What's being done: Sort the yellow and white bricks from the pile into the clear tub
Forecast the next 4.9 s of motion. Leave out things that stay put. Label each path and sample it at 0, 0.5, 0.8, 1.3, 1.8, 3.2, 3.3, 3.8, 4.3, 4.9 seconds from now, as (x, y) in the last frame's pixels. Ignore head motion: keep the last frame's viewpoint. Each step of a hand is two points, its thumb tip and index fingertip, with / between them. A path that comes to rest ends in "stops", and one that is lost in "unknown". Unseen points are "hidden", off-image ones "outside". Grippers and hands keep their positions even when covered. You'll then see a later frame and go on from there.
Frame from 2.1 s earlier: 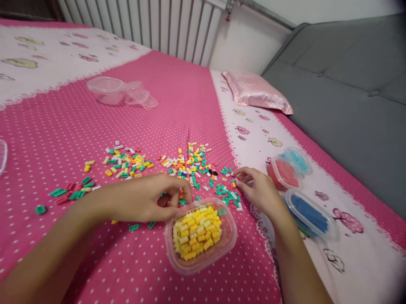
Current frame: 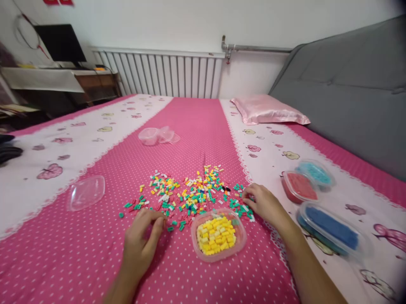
left hand: (160, 218)/(165, 223) (166, 217)/(171, 220) (168, 216)/(172, 220) (159, 213)/(168, 217) (157, 210)/(164, 211) (151, 215)/(157, 217) (154, 216)/(159, 218) (163, 219)/(167, 224) (153, 217)/(159, 221) (143, 222)/(152, 226)
right hand: (245, 198)/(243, 200) (240, 194)/(239, 195) (234, 198)/(228, 196) (226, 209)/(222, 214) (229, 204)/(223, 207) (231, 222)/(230, 235) (231, 222)/(230, 234) (249, 203)/(248, 197) unknown

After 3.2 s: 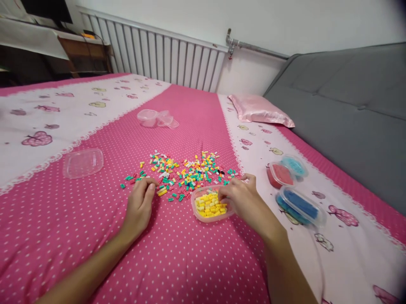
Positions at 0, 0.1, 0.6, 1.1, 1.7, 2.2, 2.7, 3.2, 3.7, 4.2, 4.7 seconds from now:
clear plastic tub with yellow bricks: (214, 203) (214, 203) (214, 203) (214, 203) (214, 203) (214, 203) (206, 209) (195, 221) (189, 212) stops
pale yellow brick: hidden hidden hidden hidden hidden hidden hidden hidden (186, 188) (186, 200) hidden
left hand: (153, 183)/(157, 187) (155, 184)/(159, 189) (164, 188)/(166, 194) (156, 185)/(159, 191) (145, 189)/(152, 195) (161, 187)/(161, 190) (170, 145)/(168, 147) (155, 175)/(161, 175) (183, 187)/(186, 181) (178, 179)/(184, 170) (174, 165)/(177, 158)
right hand: (224, 195)/(222, 205) (223, 195)/(222, 204) (241, 179)/(240, 176) unknown

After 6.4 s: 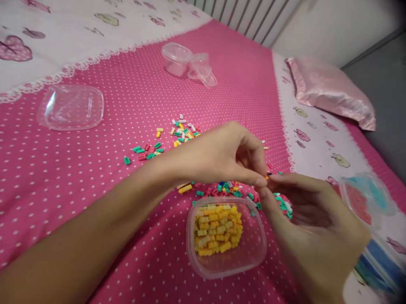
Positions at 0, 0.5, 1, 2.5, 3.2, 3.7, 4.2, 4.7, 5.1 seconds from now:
small yellow brick: (266, 179) (228, 221) hidden hidden hidden hidden hidden hidden hidden
small yellow brick: hidden hidden hidden hidden (259, 189) (224, 230) hidden hidden hidden
left hand: (265, 185)/(262, 182) (239, 147)/(235, 145) (230, 135)/(224, 130) (195, 136)/(196, 140) (263, 205)/(261, 192) (232, 174)/(235, 167) (232, 174)/(234, 165) (232, 173)/(234, 166) (238, 181)/(238, 177)
right hand: (257, 191)/(270, 178) (244, 214)/(236, 212) (226, 237)/(212, 224) (246, 228)/(239, 238) (255, 195)/(257, 189) (247, 231)/(224, 243) (233, 235)/(227, 246) (236, 232)/(229, 248) (241, 230)/(234, 240)

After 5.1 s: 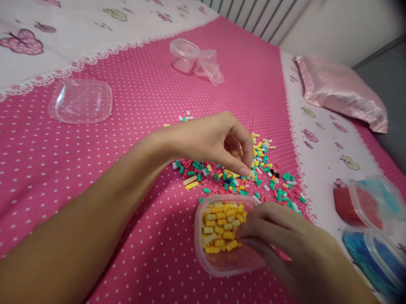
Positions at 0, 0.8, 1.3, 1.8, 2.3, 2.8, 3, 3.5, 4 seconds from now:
small yellow brick: hidden (260, 202) (232, 225) hidden hidden hidden hidden hidden hidden
small yellow brick: hidden hidden hidden hidden hidden hidden (247, 182) (240, 215) (238, 228)
left hand: (248, 178)/(248, 174) (261, 204)/(258, 190) (246, 155)/(243, 145) (233, 141)/(230, 136) (200, 133)/(205, 134) (210, 143)/(210, 143) (241, 184)/(247, 173) (231, 181)/(234, 160) (224, 176)/(228, 156)
right hand: (249, 229)/(241, 238) (266, 208)/(259, 202) (248, 224)/(236, 227) (246, 224)/(232, 233) (251, 224)/(242, 225) (260, 213)/(254, 207) (267, 203)/(264, 193) (251, 217)/(243, 218) (250, 220)/(243, 228)

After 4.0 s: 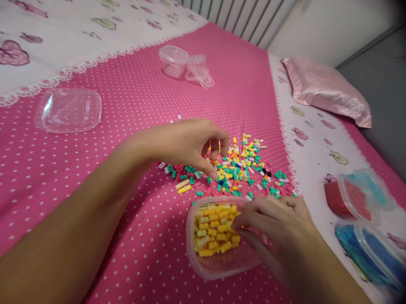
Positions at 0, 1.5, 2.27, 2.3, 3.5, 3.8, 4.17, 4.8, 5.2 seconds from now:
small yellow brick: hidden hidden (249, 191) (247, 192) (214, 246) (214, 248) (217, 247) hidden hidden
small yellow brick: hidden hidden hidden hidden hidden hidden hidden (238, 200) (239, 213)
left hand: (215, 178)/(219, 159) (196, 138)/(194, 140) (248, 192)/(245, 196) (247, 193)/(245, 197) (224, 166)/(223, 169) (224, 165)/(223, 169) (224, 166)/(223, 169) (234, 197)/(230, 201) (235, 212)/(232, 212)
right hand: (243, 221)/(236, 229) (248, 213)/(239, 214) (257, 197)/(253, 193) (256, 198)/(252, 194) (224, 234)/(221, 249) (223, 229)/(218, 248) (231, 230)/(227, 249) (254, 216)/(249, 211) (252, 218)/(246, 218)

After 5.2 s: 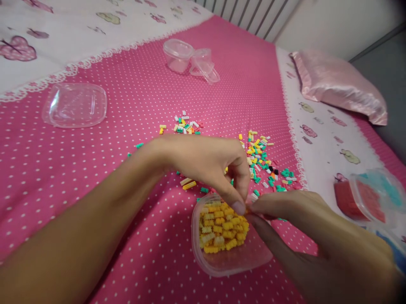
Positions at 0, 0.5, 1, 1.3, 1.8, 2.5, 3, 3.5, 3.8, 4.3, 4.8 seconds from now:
small yellow brick: (246, 210) (235, 237) (233, 233) (233, 235) hidden hidden hidden hidden hidden hidden hidden
small yellow brick: hidden hidden hidden hidden hidden hidden hidden hidden hidden (246, 188) (237, 228)
left hand: (242, 209)/(239, 209) (241, 174)/(232, 173) (239, 173)/(231, 173) (237, 172)/(229, 172) (234, 169)/(228, 171) (235, 160)/(223, 165) (194, 122)/(195, 122) (201, 139)/(203, 144) (208, 139)/(204, 142) (244, 190)/(235, 190) (236, 171)/(236, 170)
right hand: (260, 215)/(254, 215) (244, 230)/(238, 242) (241, 223)/(239, 232) (245, 221)/(236, 234) (240, 219)/(237, 240) (237, 217)/(235, 237) (241, 222)/(229, 236) (251, 202)/(248, 204) (267, 181)/(261, 179) (253, 192)/(249, 195) (249, 220)/(248, 235)

